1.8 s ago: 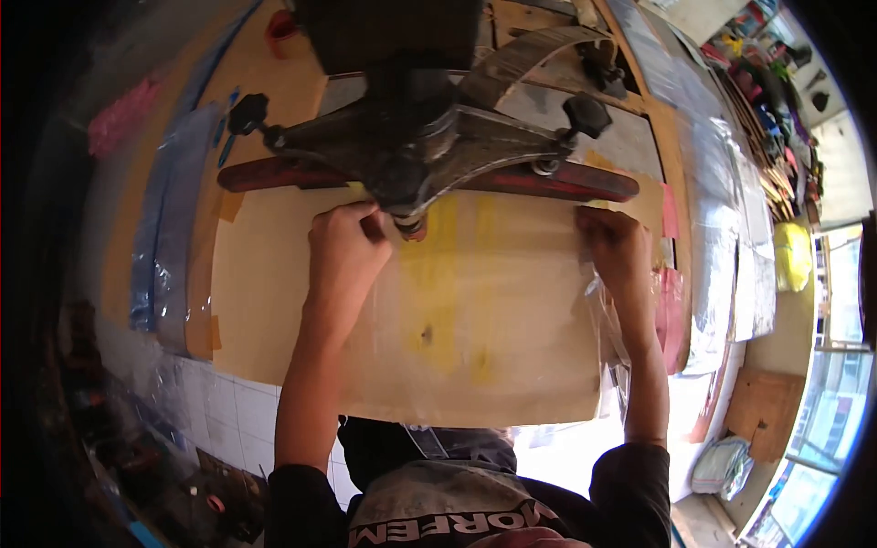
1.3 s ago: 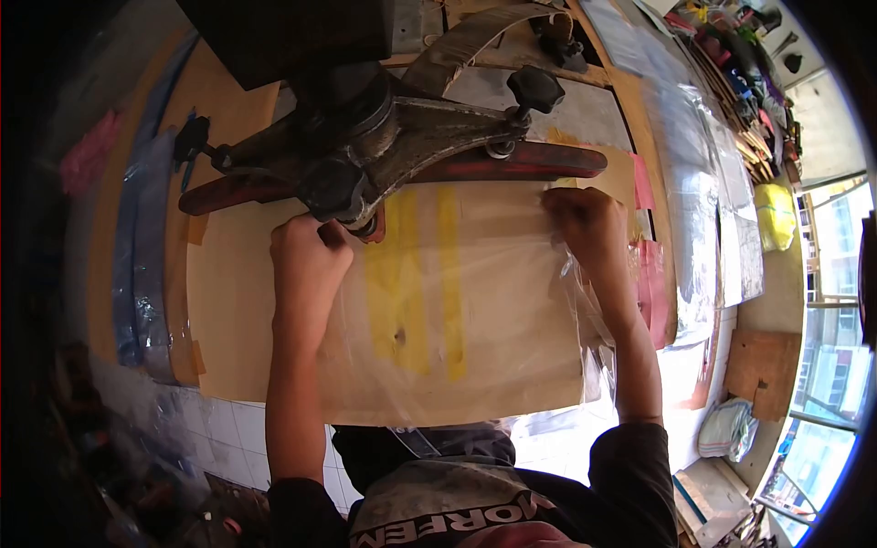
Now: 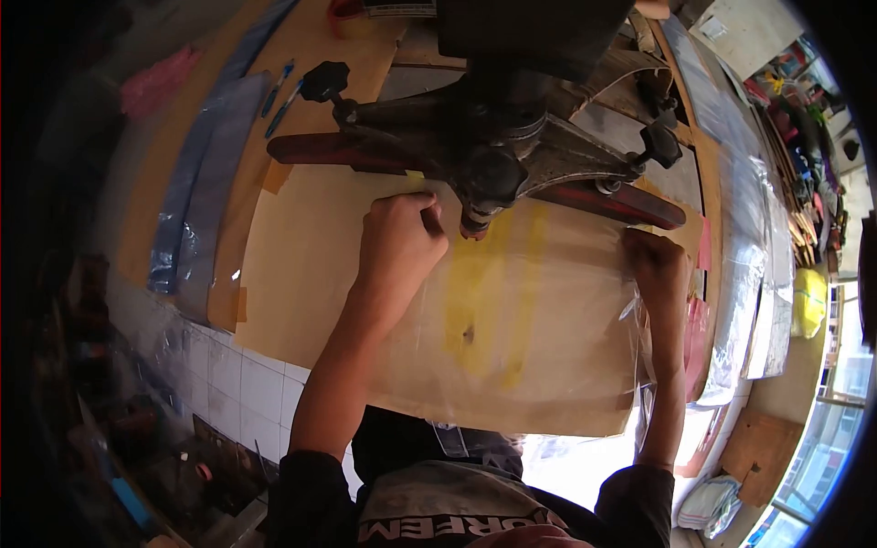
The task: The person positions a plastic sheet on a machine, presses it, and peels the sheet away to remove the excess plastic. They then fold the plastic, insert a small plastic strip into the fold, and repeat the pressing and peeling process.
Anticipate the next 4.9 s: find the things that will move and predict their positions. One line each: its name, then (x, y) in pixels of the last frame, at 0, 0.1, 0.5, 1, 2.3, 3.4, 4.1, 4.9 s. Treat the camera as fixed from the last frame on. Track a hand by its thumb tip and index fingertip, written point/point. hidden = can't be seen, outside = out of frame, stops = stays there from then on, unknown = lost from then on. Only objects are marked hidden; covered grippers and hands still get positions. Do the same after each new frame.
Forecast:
left hand: (430, 202)/(434, 209) (430, 202)/(433, 211) (428, 203)/(429, 214) (437, 205)/(440, 201) (430, 206)/(434, 204) (283, 286)/(279, 265) (242, 299)/(248, 287) (248, 298)/(256, 289)
right hand: (634, 237)/(633, 229) (634, 237)/(633, 229) (634, 236)/(634, 230) (640, 239)/(639, 229) (634, 238)/(635, 231) (708, 338)/(714, 322) (714, 393)/(720, 377) (713, 389)/(715, 371)

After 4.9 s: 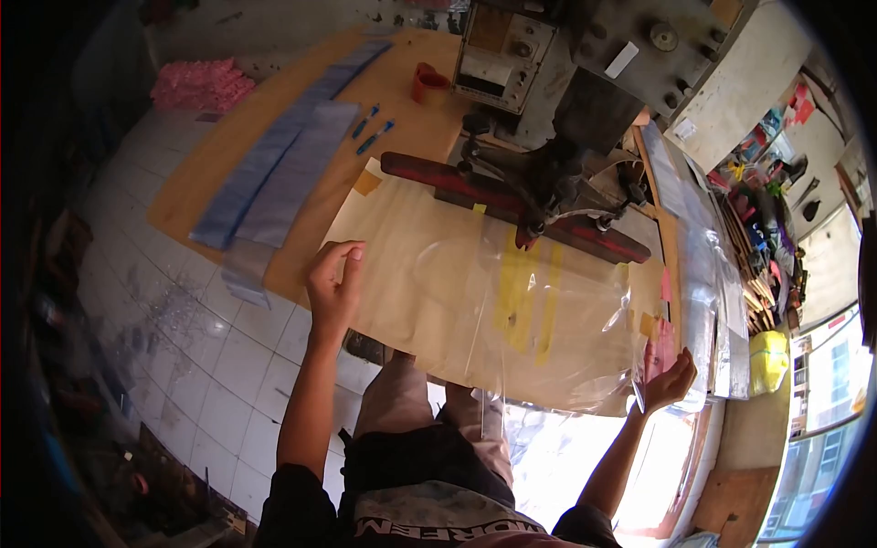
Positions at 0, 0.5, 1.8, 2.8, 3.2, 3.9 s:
clear plastic sheet: (556, 319) (556, 319) (572, 360) (607, 352) (607, 357) (617, 372)
left hand: (357, 248)/(361, 246) (396, 250)/(398, 242) (512, 323)/(513, 310) (590, 280)/(587, 273) (585, 267)/(584, 265) (594, 266)/(585, 263)
right hand: (687, 356)/(686, 348) (693, 332)/(687, 323) (682, 340)/(675, 342) (720, 349)/(711, 343) (720, 345)/(711, 340) (723, 375)/(717, 370)

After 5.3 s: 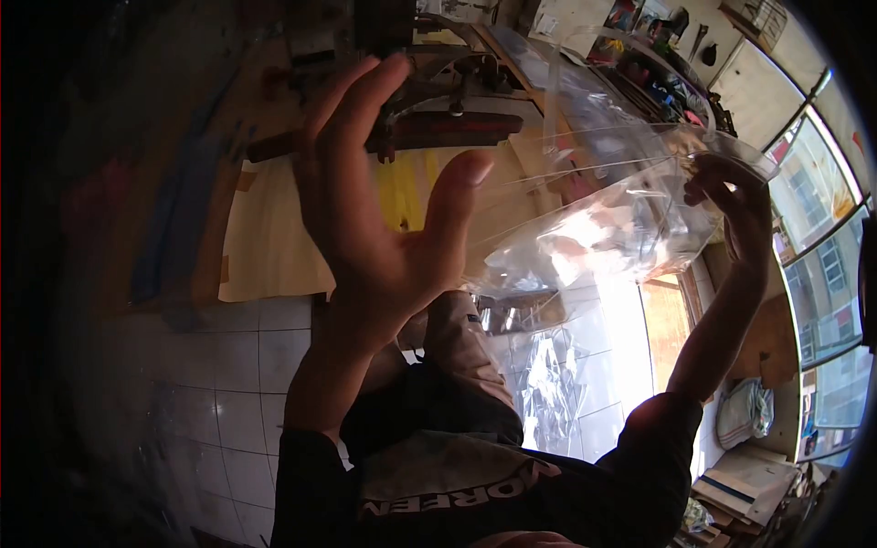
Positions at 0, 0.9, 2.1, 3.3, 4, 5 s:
clear plastic sheet: (596, 219) (589, 255) (546, 310) (526, 318) (428, 292) (434, 290)
left hand: (479, 154)/(385, 62) (560, 251)/(553, 160) (451, 307)/(438, 289) (231, 360)/(240, 345) (420, 199)/(420, 202) (442, 180)/(447, 167)
right hand: (703, 177)/(695, 156) (709, 235)/(744, 183) (732, 190)/(724, 178) (649, 204)/(650, 198) (517, 153)/(489, 156) (484, 166)/(477, 122)

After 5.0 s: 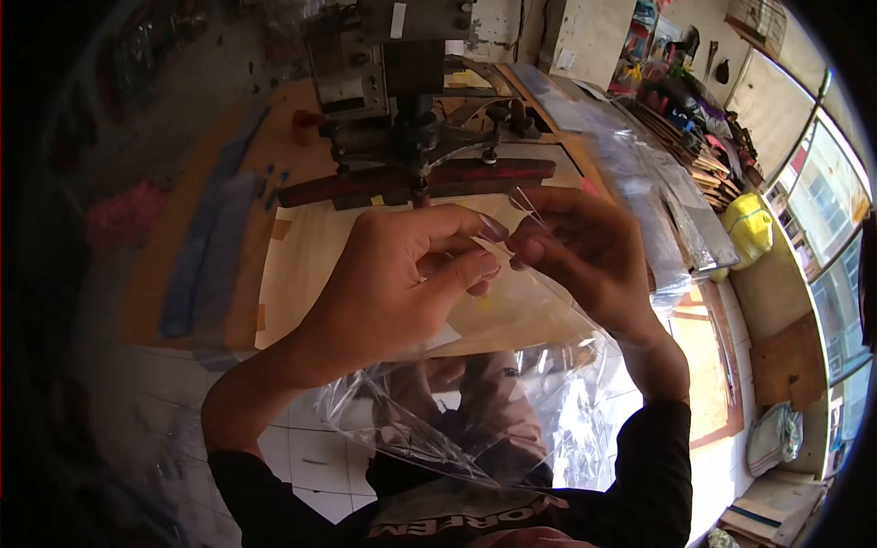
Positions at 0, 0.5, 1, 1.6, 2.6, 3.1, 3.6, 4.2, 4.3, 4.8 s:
clear plastic sheet: (480, 370) (491, 370) (540, 315) (570, 350) (490, 394) (493, 390) (490, 385) (488, 379) stops
left hand: (487, 259)/(491, 242) (494, 266)/(484, 212) (422, 309)/(418, 259) (446, 350)/(422, 314) (357, 340)/(364, 317) (371, 340)/(373, 327) (369, 327)/(373, 321) (325, 317)/(336, 318) (320, 316)/(332, 319) (305, 318)/(313, 317)
right hand: (530, 245)/(521, 194) (549, 223)/(537, 211) (724, 177)/(710, 158) (771, 201)/(758, 174) (724, 251)/(716, 230) (717, 253)/(698, 244) (704, 252)/(690, 248) (655, 265)/(644, 252) (645, 267)/(633, 255) (627, 265)/(610, 252)

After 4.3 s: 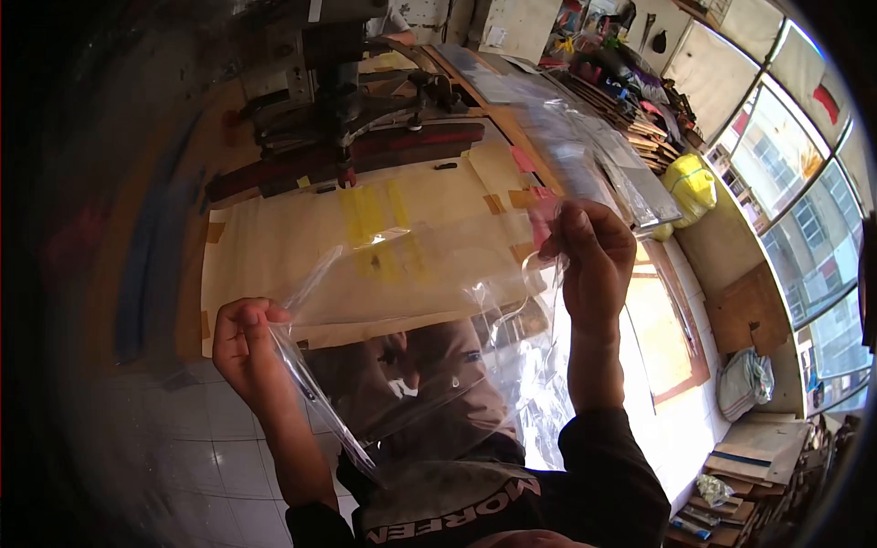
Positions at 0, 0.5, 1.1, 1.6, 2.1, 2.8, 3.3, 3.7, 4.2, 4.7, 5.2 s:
clear plastic sheet: (425, 342) (420, 342) (412, 342) (419, 340) (423, 353) (421, 350) (373, 359) (372, 367) (378, 376) stops
left hand: (251, 302)/(264, 304) (239, 308)/(248, 306) (233, 314)/(240, 310) (232, 320)/(243, 315) (220, 338)/(231, 330) (234, 327)/(243, 321) (244, 307)/(255, 302) (244, 302)/(249, 289) (256, 334)/(261, 297) (258, 321)/(262, 302) (257, 320)/(270, 312)
right hand: (575, 210)/(562, 201) (556, 210)/(537, 201) (545, 221)/(530, 213) (545, 224)/(524, 209) (550, 243)/(528, 237) (556, 218)/(534, 212) (571, 188)/(547, 196) (583, 187)/(561, 187) (579, 184)/(559, 197) (595, 191)/(575, 191) (592, 191)/(570, 202)

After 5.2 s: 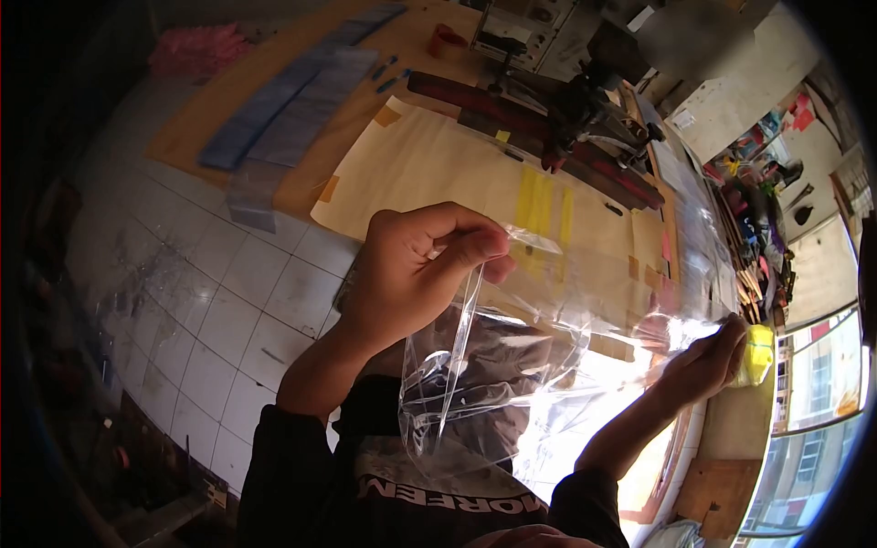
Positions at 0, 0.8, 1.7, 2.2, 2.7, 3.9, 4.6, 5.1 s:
clear plastic sheet: (534, 359) (542, 352) (535, 362) (568, 338) (554, 294) (538, 258) (542, 250) (546, 254)
left hand: (504, 241)/(507, 241) (479, 215)/(486, 238) (484, 258)/(495, 263) (494, 150)/(506, 172) (498, 138)/(504, 150) (500, 153)/(491, 159) (500, 156)/(501, 154) (505, 166)/(503, 161)
right hand: (744, 321)/(726, 318) (731, 321)/(716, 321) (708, 329)/(722, 312) (754, 298)/(742, 286) (686, 238)/(673, 238) (620, 211)/(619, 215) (615, 211)/(615, 215) (618, 223)/(616, 214)

